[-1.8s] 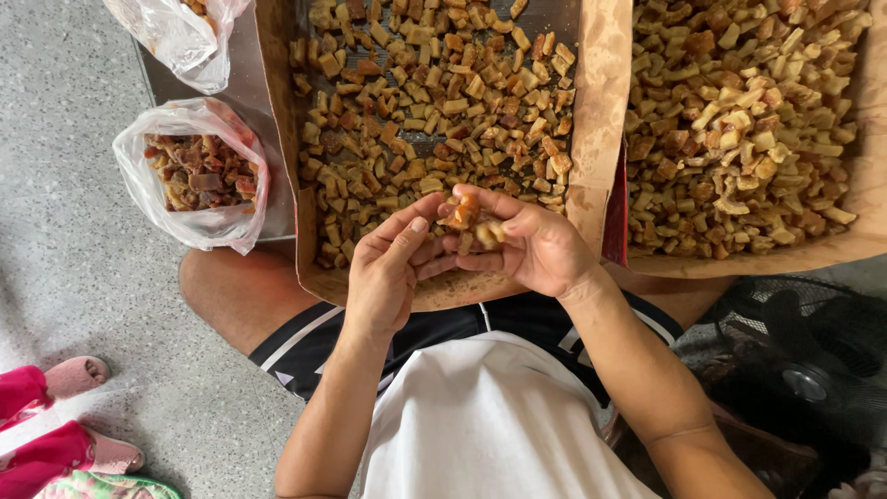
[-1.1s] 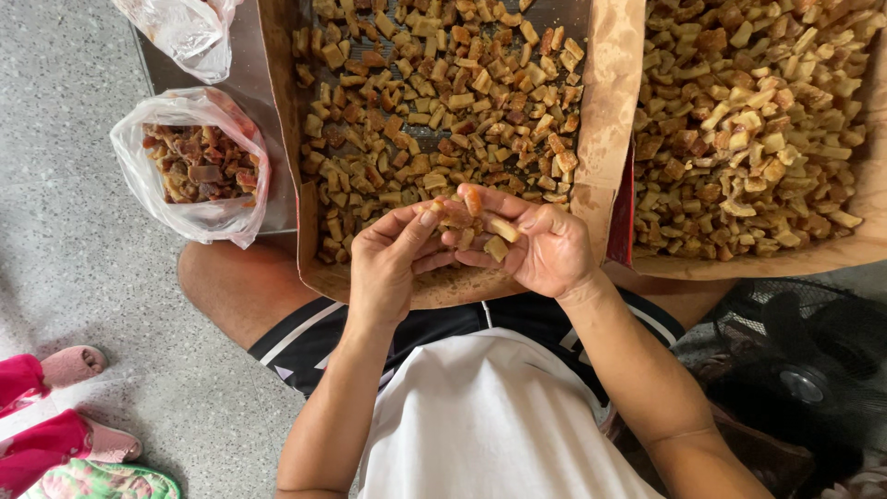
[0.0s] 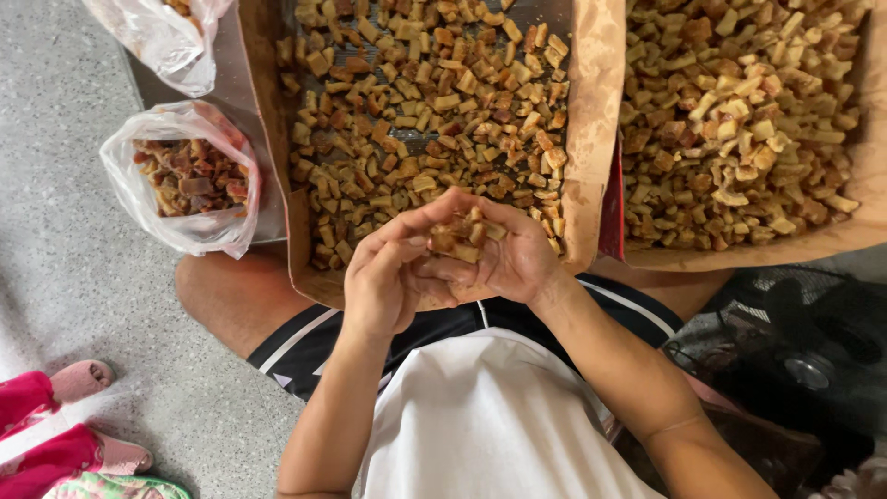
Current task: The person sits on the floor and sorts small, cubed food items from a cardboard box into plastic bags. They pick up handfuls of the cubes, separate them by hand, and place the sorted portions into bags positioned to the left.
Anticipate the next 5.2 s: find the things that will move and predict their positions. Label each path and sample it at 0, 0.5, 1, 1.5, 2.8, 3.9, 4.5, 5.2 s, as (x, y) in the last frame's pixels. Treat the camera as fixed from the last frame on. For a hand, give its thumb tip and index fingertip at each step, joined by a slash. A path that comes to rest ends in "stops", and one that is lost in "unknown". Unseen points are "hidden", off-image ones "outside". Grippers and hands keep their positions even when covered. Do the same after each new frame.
handful of golden food cubes: (464, 234) (754, 147) hidden hidden hidden hidden hidden hidden
handful of golden food cubes: hidden hidden hidden (479, 197) (476, 214) (681, 158) hidden hidden
left hand: (415, 239)/(448, 201) (407, 240)/(398, 202) (452, 217)/(443, 184) (366, 198)/(417, 197) (399, 212)/(446, 202) (395, 233)/(396, 208) (440, 229)/(441, 178) (346, 224)/(381, 188)
right hand: (485, 200)/(445, 214) (718, 136)/(731, 108) (498, 260)/(496, 185) (470, 220)/(461, 178) (515, 186)/(482, 173) (691, 146)/(670, 149) (537, 237)/(542, 216) (459, 228)/(462, 201)

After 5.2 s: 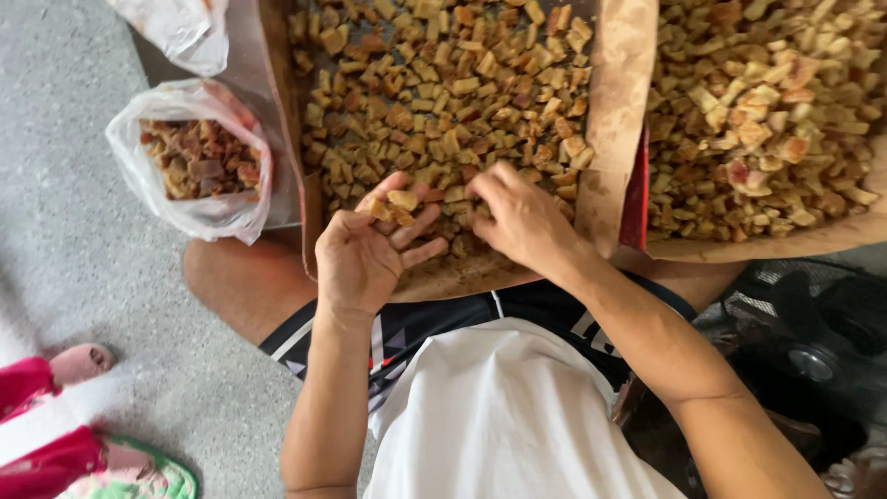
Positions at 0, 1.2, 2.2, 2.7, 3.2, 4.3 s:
handful of golden food cubes: (396, 208) (472, 219) hidden hidden hidden hidden
handful of golden food cubes: hidden hidden hidden hidden (512, 202) (470, 223)
left hand: (363, 215)/(398, 178) (403, 209)/(437, 187) (413, 226)/(402, 207) (373, 226)/(390, 211) (410, 211)/(400, 207) (430, 217)/(451, 203)
right hand: (474, 221)/(477, 193) (530, 182)/(487, 179) (605, 172)/(610, 146) (499, 214)/(485, 180) (519, 199)/(501, 182) (504, 197)/(476, 185)

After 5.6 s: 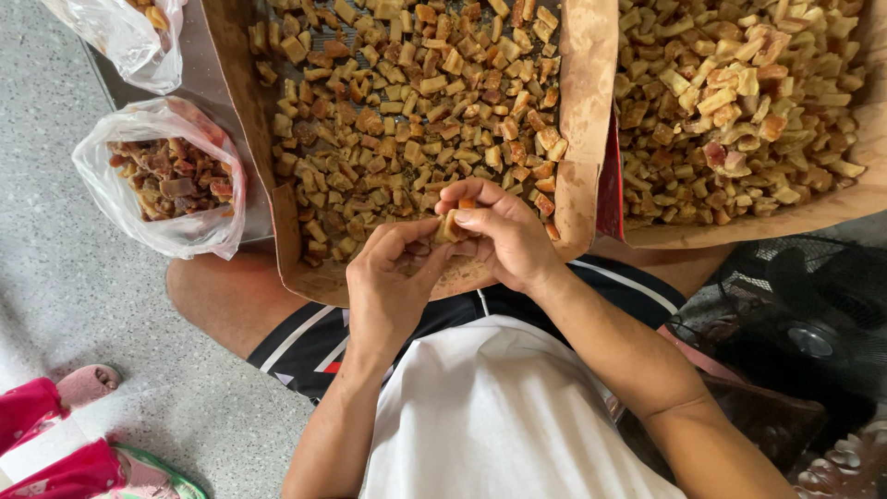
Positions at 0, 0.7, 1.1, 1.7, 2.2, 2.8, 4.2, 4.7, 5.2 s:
handful of golden food cubes: (453, 225) (445, 238) (450, 237) (436, 253) (444, 262) (455, 253) hidden hidden hidden
left hand: (447, 249)/(433, 223) (437, 257)/(434, 234) (435, 256)/(434, 235) (415, 252)/(417, 245) (425, 265)/(423, 261) (432, 271)/(431, 257) (406, 265)/(390, 182) (408, 196)/(402, 164) (404, 210)/(420, 183)
right hand: (467, 209)/(450, 195) (450, 246)/(443, 232) (446, 247)/(443, 234) (427, 273)/(418, 233) (432, 285)/(417, 249) (452, 263)/(426, 241) (561, 178)/(581, 117) (464, 172)/(442, 146) (464, 183)/(435, 164)

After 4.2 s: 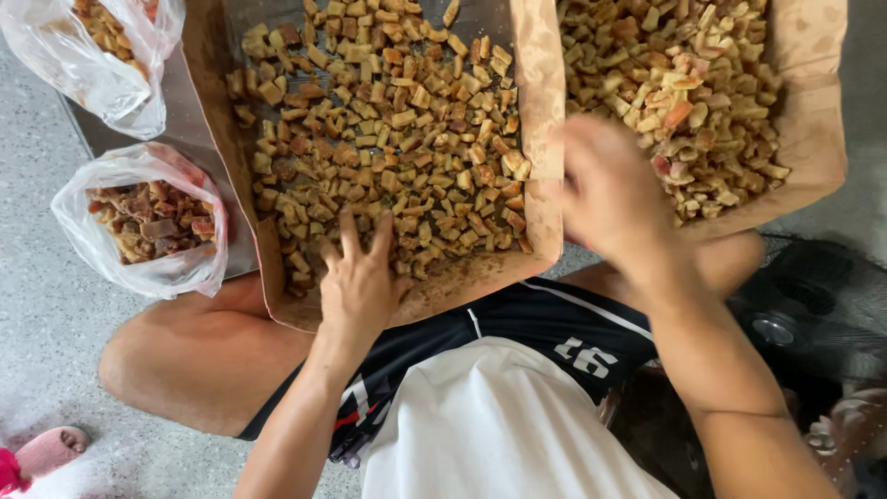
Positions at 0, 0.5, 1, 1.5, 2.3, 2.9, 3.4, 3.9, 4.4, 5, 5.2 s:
handful of golden food cubes: hidden hidden (435, 231) (436, 219) (362, 236) (385, 238) (419, 251) (412, 247) (424, 246) (641, 145) (702, 91)
left hand: (405, 286)/(384, 209) (402, 220)/(394, 191) (401, 233)/(413, 207) (388, 223)/(416, 207) (334, 223)/(361, 204) (352, 228)/(373, 204) (365, 234)/(386, 237) (370, 238)/(398, 224) (423, 248)/(420, 233) (387, 240)/(375, 215) (409, 264)/(387, 221)
right hand: (542, 191)/(555, 135) (451, 194)/(429, 172) (455, 203)/(426, 188) (478, 198)/(446, 181) (450, 266)/(441, 207) (490, 208)/(469, 191) (461, 211)/(445, 234) (440, 243)/(434, 244) (456, 213)/(440, 235) (657, 123)/(636, 134) (703, 105)/(729, 75)

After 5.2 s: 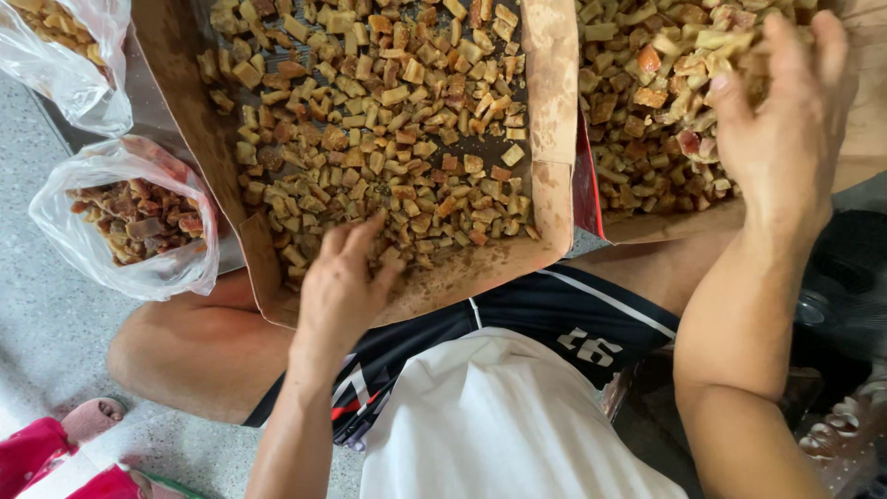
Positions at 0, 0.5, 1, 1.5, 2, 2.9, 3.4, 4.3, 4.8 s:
handful of golden food cubes: hidden hidden (432, 144) (420, 142) (442, 167) (487, 217) (475, 216) hidden hidden
left hand: (398, 262)/(374, 216) (374, 240)/(373, 224) (337, 228)/(358, 225) (289, 222)/(326, 213) (415, 208)/(402, 188) (414, 215)/(401, 201) (343, 202)/(381, 173) (371, 272)/(346, 253) (350, 265)/(324, 248)
right hand: (735, 80)/(770, 41) (452, 222)/(413, 213) (430, 163)/(417, 139) (412, 156)/(417, 151) (445, 215)/(446, 188) (509, 161)/(446, 173) (493, 171)/(452, 172) (650, 105)/(650, 85) (349, 208)/(312, 199)

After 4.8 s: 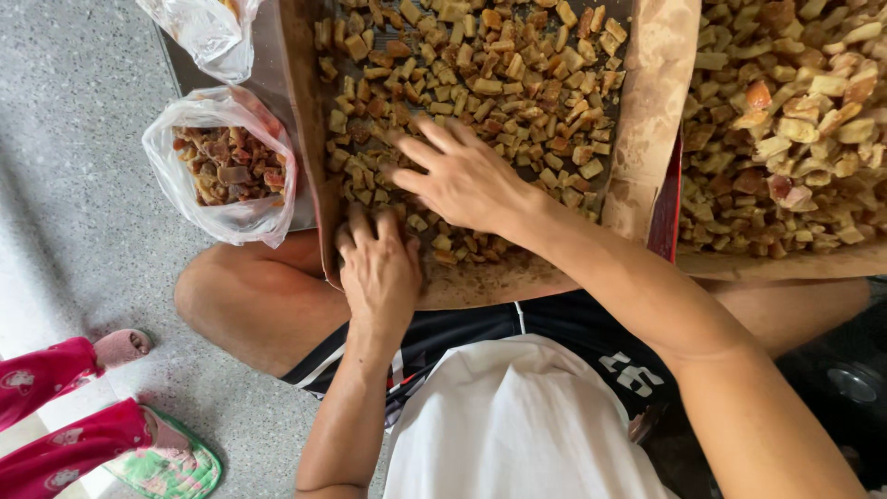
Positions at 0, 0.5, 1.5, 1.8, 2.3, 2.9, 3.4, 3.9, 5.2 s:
handful of golden food cubes: hidden hidden hidden (457, 226) (471, 241) hidden hidden hidden hidden
golden food cube: hidden hidden hidden (540, 180) (546, 211) (526, 229) (512, 241) (504, 242) hidden
left hand: (416, 245)/(395, 224) (423, 248)/(420, 238) (442, 216)/(441, 200) (419, 207)/(462, 181) (451, 235)/(481, 168) (483, 247)/(488, 219) (495, 258)/(495, 225) (493, 264)/(492, 237) (429, 225)/(459, 219)
right hand: (425, 190)/(393, 174) (375, 189)/(366, 162) (521, 191)/(520, 174) (546, 182)/(525, 158) (568, 219)/(540, 185) (546, 239)/(523, 219) (543, 231)/(515, 224) (517, 257)/(501, 217) (504, 239)/(493, 219)

